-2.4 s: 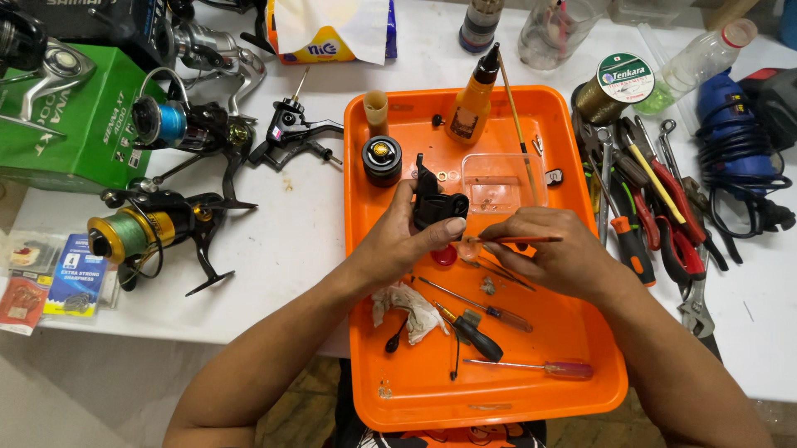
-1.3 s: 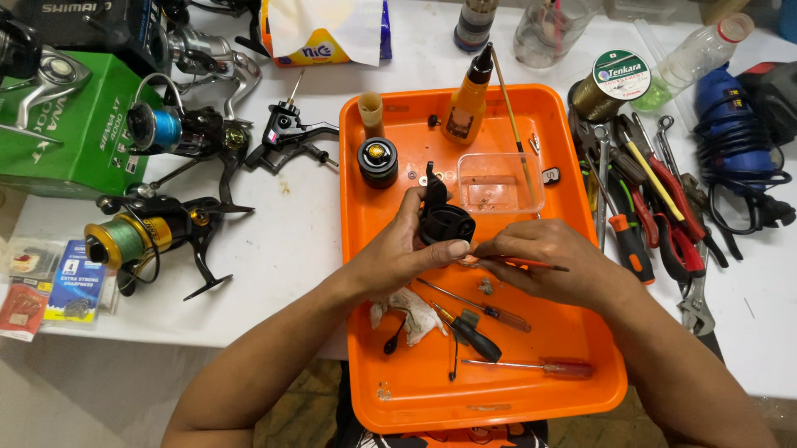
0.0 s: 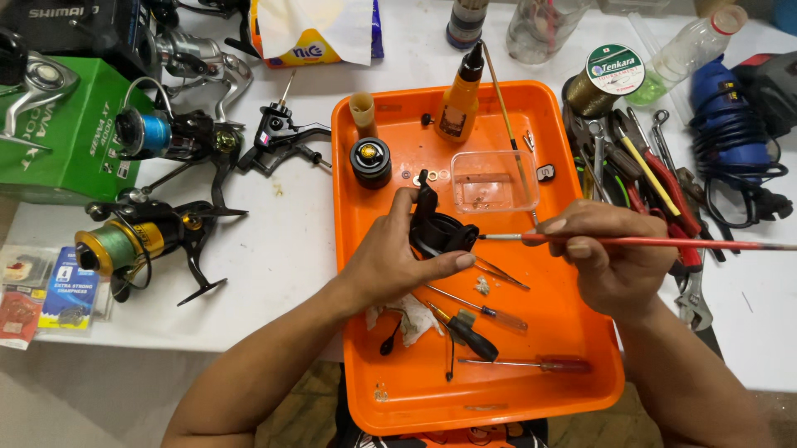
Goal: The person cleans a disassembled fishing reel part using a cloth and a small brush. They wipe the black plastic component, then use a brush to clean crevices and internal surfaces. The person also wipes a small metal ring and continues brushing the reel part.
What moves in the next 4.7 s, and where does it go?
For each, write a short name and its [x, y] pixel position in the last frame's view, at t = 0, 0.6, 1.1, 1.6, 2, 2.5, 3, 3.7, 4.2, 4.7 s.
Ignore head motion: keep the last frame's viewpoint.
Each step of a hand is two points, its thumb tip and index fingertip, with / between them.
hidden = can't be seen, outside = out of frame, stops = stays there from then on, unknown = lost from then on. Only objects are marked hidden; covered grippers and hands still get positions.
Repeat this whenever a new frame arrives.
red-handled paintbrush: [638, 241] [630, 251] [619, 280] [597, 286] [553, 320] [598, 282] [619, 265] [620, 264] [617, 264] [628, 281]
left hand: [470, 258]/[428, 217] [472, 260]/[421, 210] [473, 259]/[420, 211] [467, 249]/[419, 207] [463, 244]/[420, 205] [455, 242]/[430, 219] [458, 251]/[433, 235] [458, 255]/[434, 239] [460, 255]/[434, 239] [460, 253]/[430, 234]
right hand: [578, 243]/[554, 228] [557, 243]/[546, 231] [544, 263]/[537, 248] [528, 266]/[528, 246] [496, 284]/[494, 273] [542, 265]/[532, 246] [565, 252]/[546, 236] [559, 250]/[539, 238] [557, 252]/[537, 237] [565, 258]/[549, 242]

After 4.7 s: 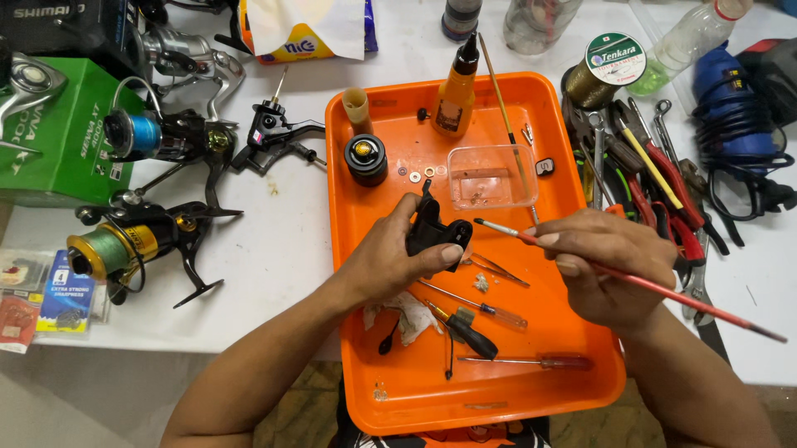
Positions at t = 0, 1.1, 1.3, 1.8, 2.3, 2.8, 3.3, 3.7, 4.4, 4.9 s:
black plastic reel rotor: [436, 231] [432, 229] [432, 228] [431, 225] [426, 223] [430, 223] [435, 215] [424, 195] [422, 193] [432, 200]
red-handled paintbrush: [629, 280] [622, 268] [620, 267] [605, 288] [583, 302] [607, 288] [552, 239] [566, 260] [579, 275] [547, 245]
left hand: [457, 251]/[427, 232] [464, 254]/[419, 215] [465, 256]/[420, 210] [467, 254]/[420, 205] [462, 248]/[418, 205] [453, 243]/[425, 209] [418, 217]/[444, 194] [395, 189]/[434, 187] [377, 169]/[441, 191] [400, 184]/[434, 188]
right hand: [564, 256]/[547, 240] [559, 250]/[547, 244] [556, 251]/[544, 248] [539, 265]/[532, 258] [523, 280]/[517, 263] [552, 271]/[539, 254] [518, 230]/[505, 212] [525, 238]/[514, 213] [529, 261]/[516, 245] [526, 245]/[509, 222]

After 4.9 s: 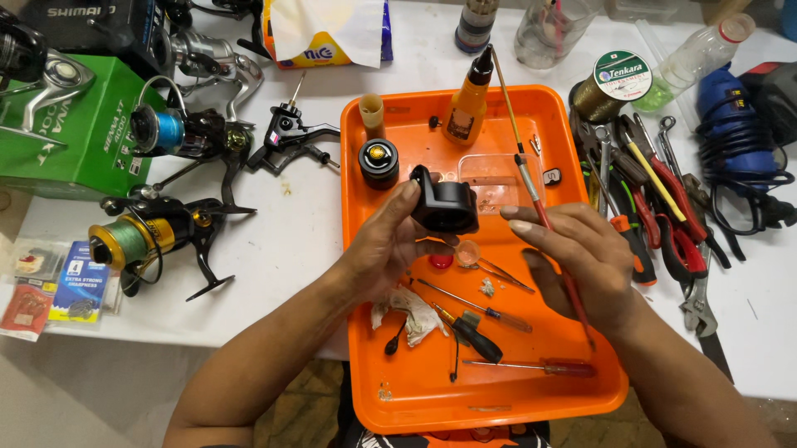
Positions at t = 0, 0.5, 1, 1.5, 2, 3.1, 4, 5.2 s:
black plastic reel rotor: [443, 204] [473, 243] [520, 254] [497, 261] [490, 261] [484, 254] stops
red-handled paintbrush: [555, 249] [522, 246] [565, 245] [539, 257] [521, 263] [620, 296] [586, 318] [605, 293]
left hand: [414, 187]/[445, 193] [449, 239]/[466, 188] [478, 289]/[458, 186] [494, 303]/[483, 217] [494, 294]/[476, 214] [490, 289]/[465, 216] [492, 291]/[466, 214] [487, 281]/[470, 213]
right hand: [535, 248]/[519, 226] [483, 261]/[490, 229] [496, 280]/[533, 221] [477, 308]/[508, 231] [473, 326]/[497, 227] [559, 275]/[530, 252] [536, 294]/[508, 266] [544, 279]/[519, 261]

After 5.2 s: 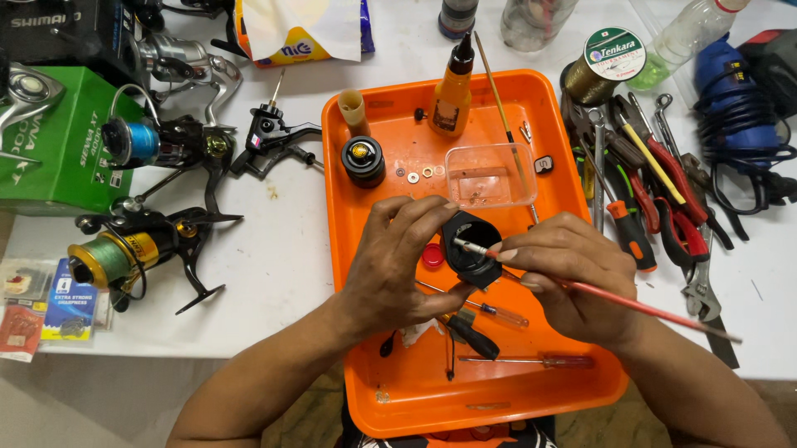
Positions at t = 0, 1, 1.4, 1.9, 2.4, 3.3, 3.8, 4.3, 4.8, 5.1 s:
red-handled paintbrush: [595, 290] [582, 313] [584, 317] [579, 316] [583, 315] [611, 289] [601, 301] [590, 311] [568, 326] [575, 321]
left hand: [477, 279]/[453, 211] [476, 298]/[450, 207] [477, 296]/[450, 208] [477, 286]/[452, 208] [471, 277]/[455, 206] [469, 273]/[458, 212] [474, 276]/[455, 209] [479, 284]/[450, 210] [477, 301]/[451, 210] [476, 300]/[453, 210]
right hand: [531, 278]/[506, 259] [523, 277]/[507, 255] [525, 284]/[509, 262] [522, 285]/[505, 261] [528, 287]/[504, 261] [539, 260]/[525, 243] [531, 280]/[514, 258] [521, 287]/[504, 265] [514, 285]/[498, 265] [525, 288]/[502, 266]

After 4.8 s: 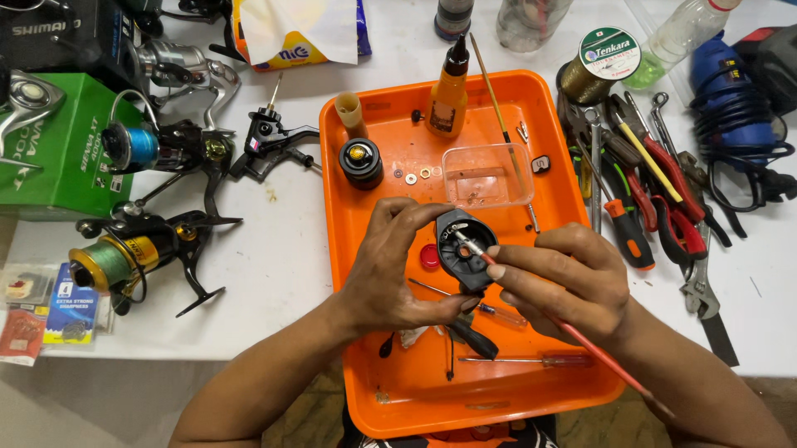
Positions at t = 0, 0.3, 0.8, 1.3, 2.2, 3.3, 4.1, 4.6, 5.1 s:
black plastic reel rotor: [467, 249] [467, 248] [466, 248] [469, 248] [471, 251] [470, 251] [428, 212] [430, 219] [441, 237]
red-handled paintbrush: [564, 325] [570, 319] [579, 317] [585, 310] [617, 289] [611, 298] [610, 170] [527, 185] [504, 190]
left hand: [474, 301]/[448, 211] [474, 299]/[450, 210] [474, 298]/[448, 211] [471, 281]/[451, 210] [465, 278]/[465, 216] [466, 282]/[456, 213] [436, 254]/[401, 175] [437, 255]/[401, 183] [442, 261]/[425, 194]
right hand: [510, 285]/[494, 265] [521, 288]/[498, 266] [523, 284]/[505, 265] [520, 282]/[503, 261] [534, 283]/[519, 257] [535, 272]/[520, 249] [609, 155]/[588, 120] [528, 164]/[510, 155] [491, 179]/[492, 162]

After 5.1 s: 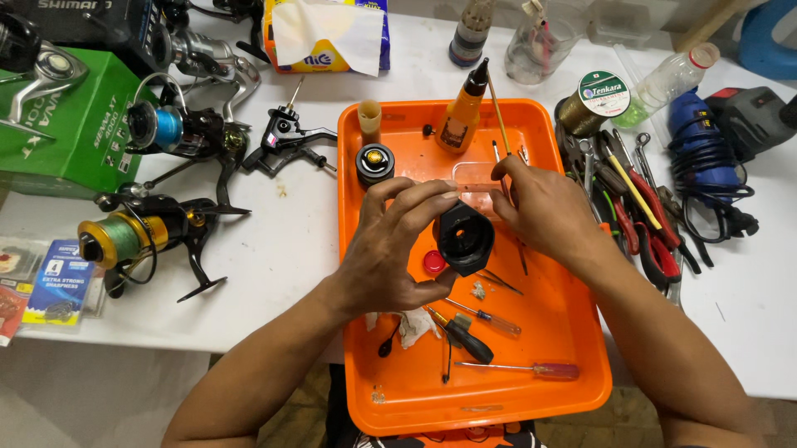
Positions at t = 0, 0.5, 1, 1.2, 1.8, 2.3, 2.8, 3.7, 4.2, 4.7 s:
black plastic reel rotor: [463, 236] [468, 235] [487, 228] [477, 230] [454, 228] [412, 184] [378, 158] [391, 175] [396, 175] [405, 180]
red-handled paintbrush: [509, 205] [523, 196] stops
stained white cloth: [411, 325] [411, 325] [411, 325] [411, 325] [411, 325] [411, 325] [411, 325] [385, 302] [418, 294] [401, 306]
small black bail arm lever: [387, 343] [387, 343] [387, 343] [387, 343] [387, 343] [387, 343] [387, 343] [387, 343] [387, 343] [427, 341]
left hand: [458, 261]/[456, 193] [446, 244]/[485, 219] [458, 258]/[418, 151] [474, 281]/[421, 152] [464, 274]/[405, 149] [414, 219]/[369, 117] [388, 183]/[337, 114] [402, 204]/[366, 132] [407, 203]/[370, 130] [411, 211]/[382, 132]
right hand: [498, 194]/[500, 178] [465, 267]/[485, 215] [472, 255]/[510, 211] [462, 257]/[499, 215] [451, 268]/[478, 219] [490, 240]/[502, 196] [442, 294]/[439, 278] [410, 322]/[389, 312] [383, 335]/[378, 329] [433, 334]/[440, 329]

